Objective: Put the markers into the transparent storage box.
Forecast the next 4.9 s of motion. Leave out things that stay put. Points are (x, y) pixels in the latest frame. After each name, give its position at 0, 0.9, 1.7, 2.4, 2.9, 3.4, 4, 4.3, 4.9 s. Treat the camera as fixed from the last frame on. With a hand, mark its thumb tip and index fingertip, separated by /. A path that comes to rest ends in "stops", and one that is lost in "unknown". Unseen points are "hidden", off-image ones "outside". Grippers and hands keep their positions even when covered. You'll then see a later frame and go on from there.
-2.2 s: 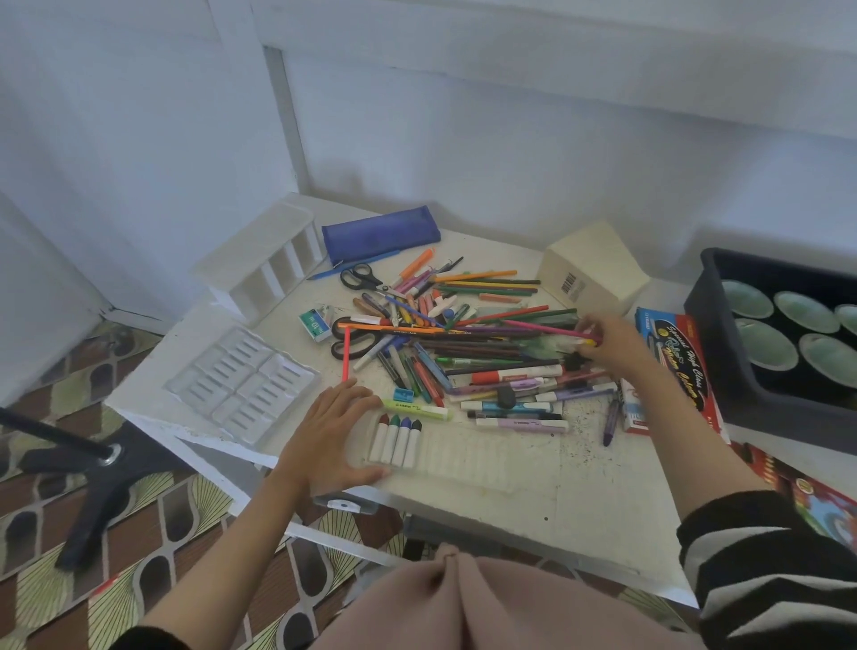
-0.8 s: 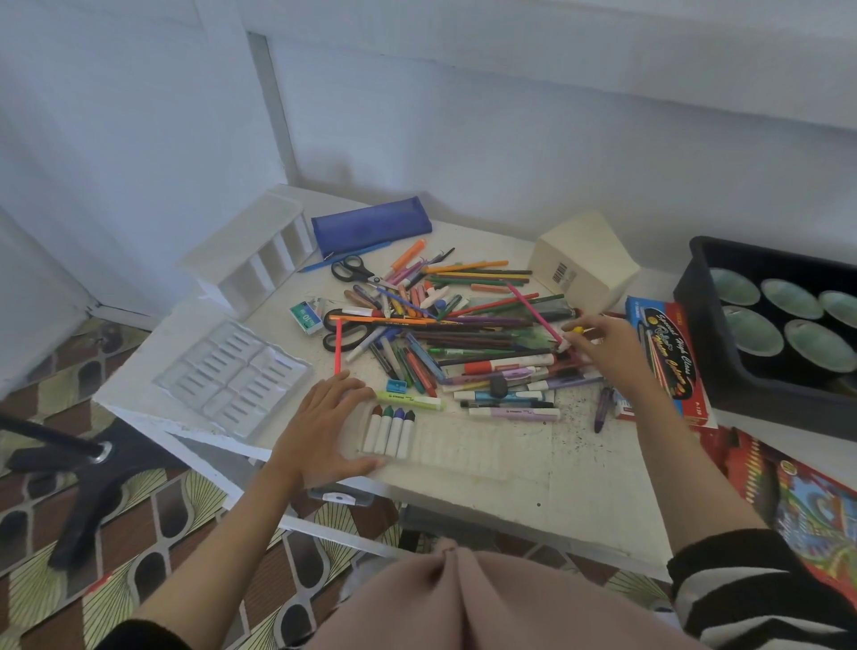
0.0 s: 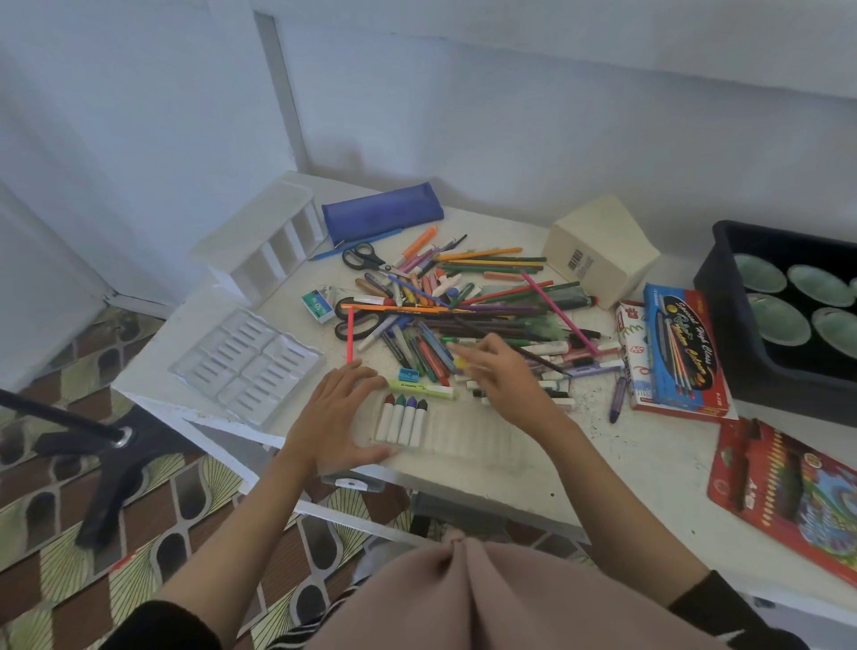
yellow-tipped white crayon: (466, 363) (428, 425) stops
peach-tipped white crayon: hidden hidden (448, 285) (448, 259) (457, 358) (445, 396) (438, 430) stops
right hand: (468, 370)/(451, 338) (424, 441)/(419, 432) (483, 281)/(460, 274) (443, 274)/(440, 266) (448, 362)/(454, 353) (444, 398)/(442, 386) (439, 443)/(433, 436) (435, 431)/(433, 424) (483, 292)/(453, 280)

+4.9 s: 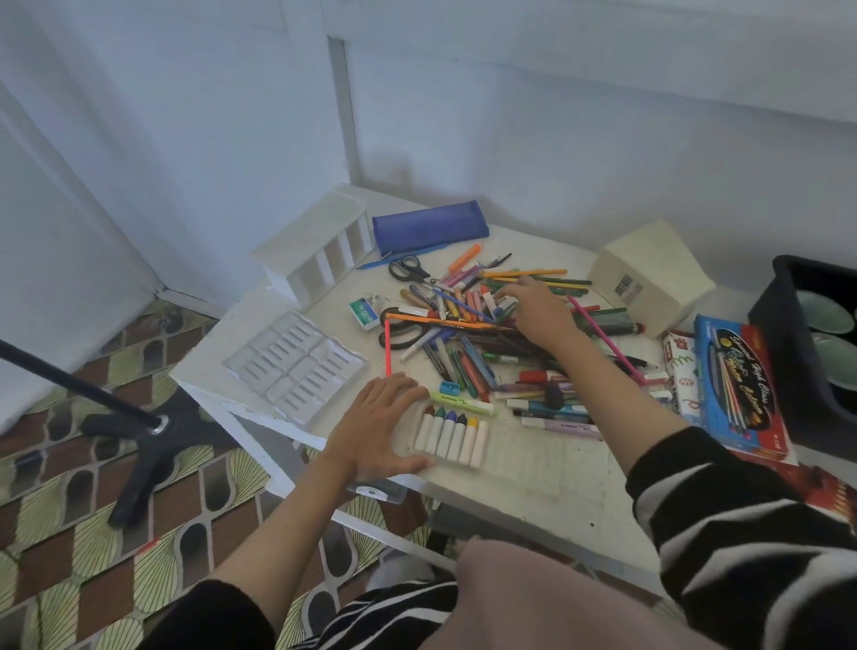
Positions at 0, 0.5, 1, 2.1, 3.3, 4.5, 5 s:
blue-tipped white crayon: hidden (507, 305) (537, 292) (501, 422) (487, 448) stops
orange-tipped white crayon: hidden hidden hidden hidden hidden (497, 273) (513, 378)
right hand: (528, 311)/(498, 297) (519, 308)/(502, 308) (522, 293)/(521, 272) (503, 421)/(510, 411) (481, 448)/(480, 444) (489, 278)/(492, 266) (511, 380)/(508, 370)

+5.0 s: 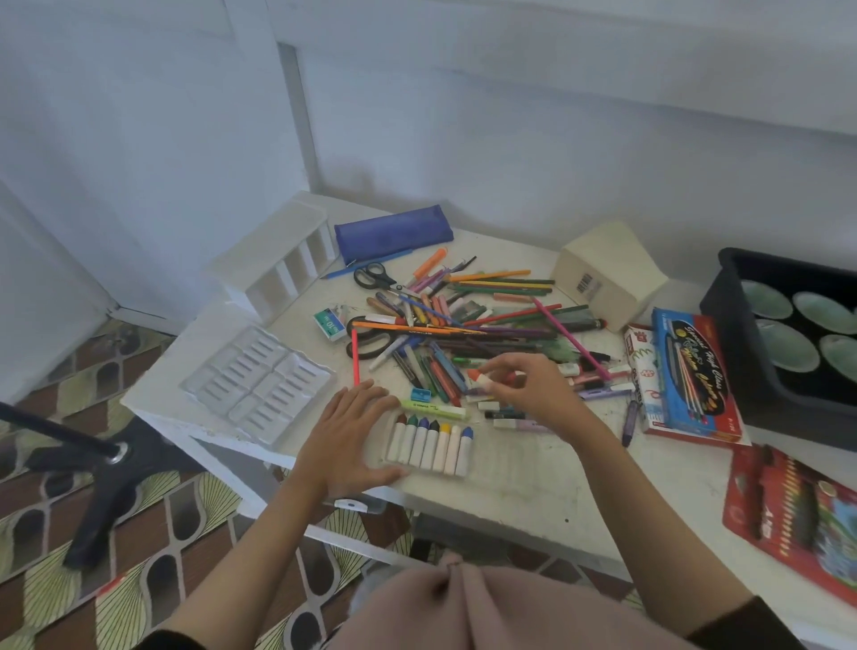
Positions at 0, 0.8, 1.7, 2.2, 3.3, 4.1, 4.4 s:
orange-tipped white crayon: (482, 381) (487, 449) (475, 457) stops
red-tipped white crayon: hidden hidden hidden hidden (423, 313) (492, 441) (492, 442)
right hand: (481, 383)/(477, 374) (481, 459)/(484, 448) (469, 461)/(474, 449) (421, 352)/(420, 353) (419, 317)/(426, 316) (482, 454)/(481, 445) (480, 447)/(481, 445)

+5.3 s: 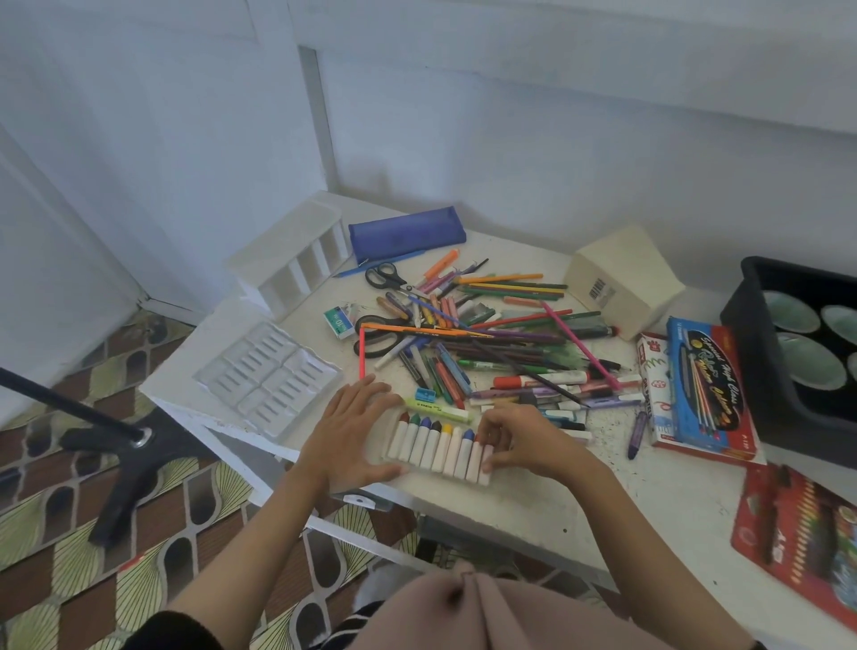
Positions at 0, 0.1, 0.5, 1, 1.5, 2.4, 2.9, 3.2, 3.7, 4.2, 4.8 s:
left hand: (410, 461)/(403, 398) (409, 459)/(402, 395) (410, 457)/(406, 392) (409, 455)/(405, 391) (408, 457)/(406, 391) (404, 451)/(400, 389) (403, 451)/(400, 388) (402, 450)/(399, 388) (401, 450)/(397, 387) (398, 444)/(394, 383) (398, 443)/(395, 384)
right hand: (481, 467)/(478, 446) (480, 464)/(479, 444) (473, 459)/(477, 445) (474, 442)/(476, 440) (517, 391)/(509, 377) (559, 386)/(558, 372) (485, 366)/(489, 337) (520, 375)/(508, 360) (536, 377)/(521, 365) (562, 364)/(563, 359) (534, 344)/(545, 313)

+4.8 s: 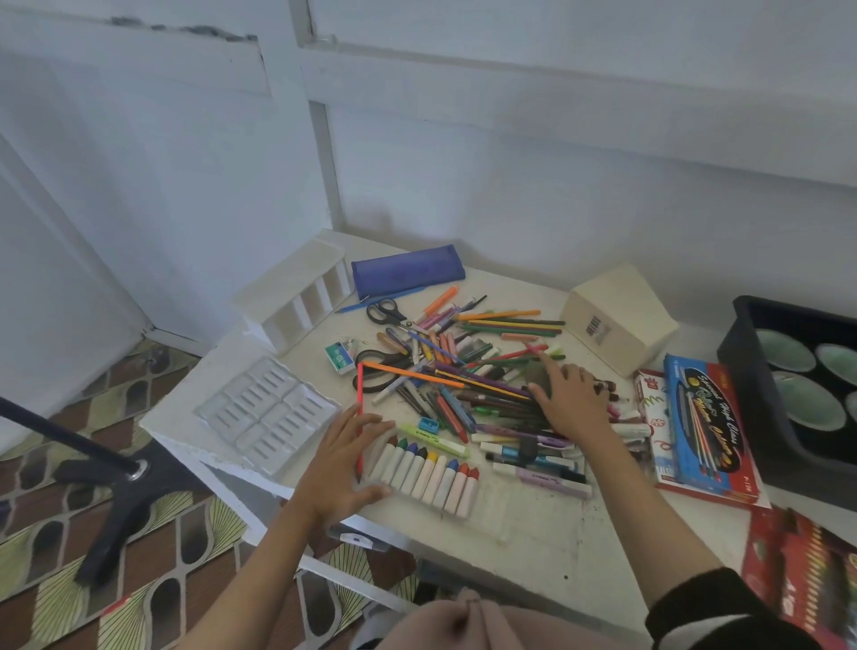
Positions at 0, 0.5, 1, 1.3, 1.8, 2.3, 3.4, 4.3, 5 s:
translucent storage box with compartments: (295, 295) (295, 295) (295, 295) (295, 295) (295, 295) (295, 295) (295, 295) (295, 295) (307, 280)
left hand: (395, 482)/(393, 421) (397, 476)/(394, 416) (390, 450)/(395, 416) (389, 448)/(395, 417) (380, 436)/(395, 416) (415, 416)/(434, 402) (415, 509)/(445, 447) (326, 368)/(330, 336) (309, 299)/(276, 265)
right hand: (532, 381)/(542, 349) (533, 383)/(544, 350) (536, 384)/(545, 351) (535, 384)/(544, 352) (539, 377)/(543, 353) (593, 426)/(582, 407) (596, 521)/(595, 487) (497, 412)/(496, 390) (481, 410)/(484, 392)

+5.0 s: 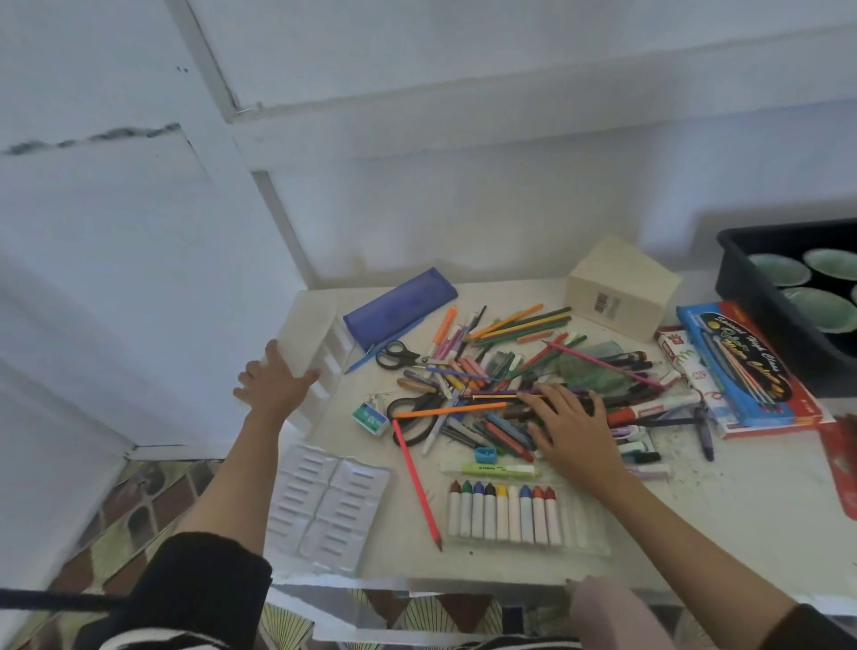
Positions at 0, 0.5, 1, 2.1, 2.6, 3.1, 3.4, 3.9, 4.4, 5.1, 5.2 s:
translucent storage box with compartments: (308, 351) (309, 339) (290, 355) stops
orange marker: (445, 326) (445, 326) (445, 326) (445, 326) (445, 326) (401, 306) (388, 320) (387, 309) (360, 338) (251, 355) (256, 355)
pink marker: (450, 343) (450, 343) (450, 343) (450, 343) (450, 343) (446, 348) (443, 336) (441, 304) (432, 323) (289, 334) (286, 342)
left hand: (317, 369)/(270, 346) (323, 383)/(265, 330) (322, 402)/(287, 364) (420, 394)/(430, 375) (433, 340)/(425, 330) (421, 329)/(408, 321) (404, 349)/(397, 331) (396, 315)/(395, 312) (365, 345)/(371, 335) (255, 362)/(255, 349) (259, 363)/(260, 351)
right hand: (533, 423)/(525, 403) (534, 425)/(527, 404) (534, 426)/(527, 404) (571, 382)/(559, 378) (493, 332)/(475, 326) (461, 327)/(449, 327) (452, 317)/(449, 320) (443, 288)/(429, 279) (433, 302)/(411, 295) (296, 332)/(273, 334) (293, 344)/(276, 348)

